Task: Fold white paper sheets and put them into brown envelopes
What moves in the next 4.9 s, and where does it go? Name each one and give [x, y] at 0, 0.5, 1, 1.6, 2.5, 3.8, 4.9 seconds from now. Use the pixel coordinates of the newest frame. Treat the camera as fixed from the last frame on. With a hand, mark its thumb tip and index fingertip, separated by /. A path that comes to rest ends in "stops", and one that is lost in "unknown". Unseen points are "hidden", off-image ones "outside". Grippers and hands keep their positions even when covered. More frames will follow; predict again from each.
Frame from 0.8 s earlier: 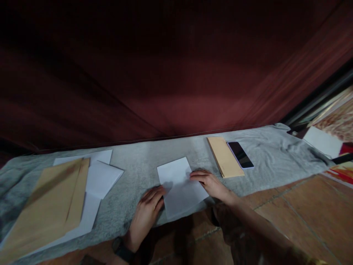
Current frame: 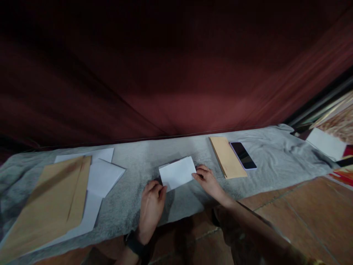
left hand: [165, 186]/[166, 191] [163, 184]/[162, 189] [163, 184]/[162, 190] [164, 183]/[162, 190] [163, 183]/[161, 187] [163, 183]/[162, 187] [175, 205]/[173, 187]
right hand: [193, 174]/[193, 178] [192, 172]/[193, 175] [191, 171]/[193, 176] [191, 171]/[193, 176] [191, 172]/[194, 174] [176, 182]/[173, 171] [176, 183]/[174, 170]

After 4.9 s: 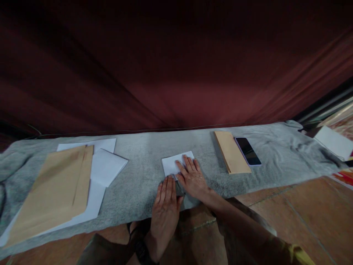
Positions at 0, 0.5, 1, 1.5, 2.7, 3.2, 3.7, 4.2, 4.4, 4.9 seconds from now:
left hand: [178, 197]/[176, 180] [184, 199]/[173, 183] [186, 175]/[177, 162] [184, 177]/[172, 162] [175, 178]/[169, 165] [175, 177]/[170, 164] [176, 177]/[169, 163] [177, 180]/[170, 166] [175, 180]/[173, 170] [164, 166]/[162, 156]
right hand: [178, 176]/[177, 163] [178, 176]/[177, 163] [182, 175]/[178, 162] [184, 174]/[184, 160] [178, 176]/[175, 164] [179, 175]/[175, 164] [182, 175]/[180, 162] [186, 178]/[184, 163] [185, 179]/[180, 169] [194, 164]/[188, 164]

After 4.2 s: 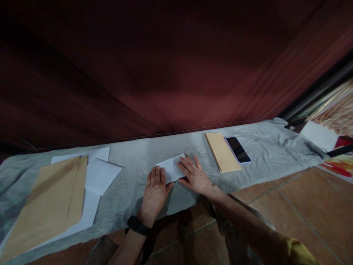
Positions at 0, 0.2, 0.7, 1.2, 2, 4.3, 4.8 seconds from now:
white paper sheet: [172, 169] [172, 168] [167, 165] [172, 184] [176, 182] [157, 195] [159, 195]
left hand: [171, 183]/[163, 170] [169, 183]/[167, 173] [156, 170]/[155, 161] [162, 171]/[165, 175] [165, 168]/[160, 173] unknown
right hand: [180, 181]/[178, 166] [179, 181]/[173, 172] [184, 166]/[180, 167] [179, 170]/[175, 170] [171, 185]/[171, 169] [176, 181]/[176, 179] [176, 181]/[175, 180]

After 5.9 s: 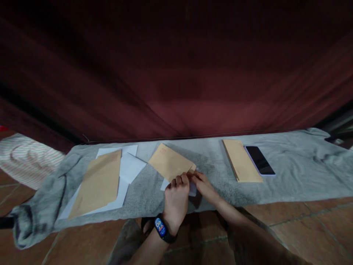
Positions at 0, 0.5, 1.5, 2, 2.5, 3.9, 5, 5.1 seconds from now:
white paper sheet: [179, 186] [179, 186] [179, 186] [179, 186] [179, 186] [211, 165] [213, 173] [213, 174]
brown envelope: [172, 164] [174, 178] [177, 190] [177, 184] [174, 190] [167, 179] [172, 186] [172, 186]
left hand: [180, 183]/[183, 180] [175, 193]/[178, 165] [173, 205]/[178, 173] [176, 199]/[180, 171] [179, 206]/[182, 173] [178, 188]/[173, 162] [177, 199]/[183, 169] [177, 199]/[183, 170]
right hand: [188, 175]/[184, 177] [189, 178]/[186, 175] [190, 184]/[189, 187] [193, 188]/[189, 188] [192, 190]/[188, 190] [217, 162]/[219, 157] [216, 166]/[216, 164] [216, 166]/[216, 164]

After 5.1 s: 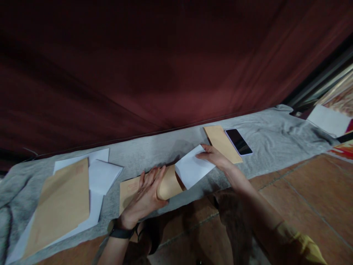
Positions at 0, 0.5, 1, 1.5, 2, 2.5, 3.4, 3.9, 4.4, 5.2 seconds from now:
white paper sheet: [194, 166] [193, 166] [191, 168] [191, 172] [190, 171] [189, 172] [188, 172] [184, 174] stops
left hand: [163, 199]/[164, 168] [165, 202]/[166, 168] [164, 201]/[166, 168] [165, 202]/[168, 170] [166, 204]/[168, 170] [169, 203]/[166, 168] [169, 201]/[168, 171] [168, 200]/[168, 168] [170, 199]/[168, 165] [133, 183]/[131, 175]
right hand: [196, 157]/[197, 155] [195, 156]/[196, 154] [194, 159]/[194, 157] [200, 166]/[200, 160] [199, 166]/[200, 161] [199, 168]/[197, 165] [198, 165]/[193, 163] [190, 171]/[185, 166] [188, 173]/[187, 173] [187, 172]/[188, 173]

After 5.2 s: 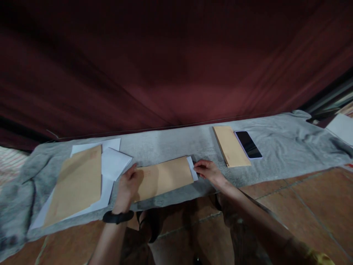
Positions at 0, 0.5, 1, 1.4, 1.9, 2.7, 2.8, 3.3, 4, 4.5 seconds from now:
brown envelope: [163, 178] [163, 176] [163, 174] [165, 173] [164, 171] [166, 170] [166, 170] [165, 170] [166, 172] [169, 175]

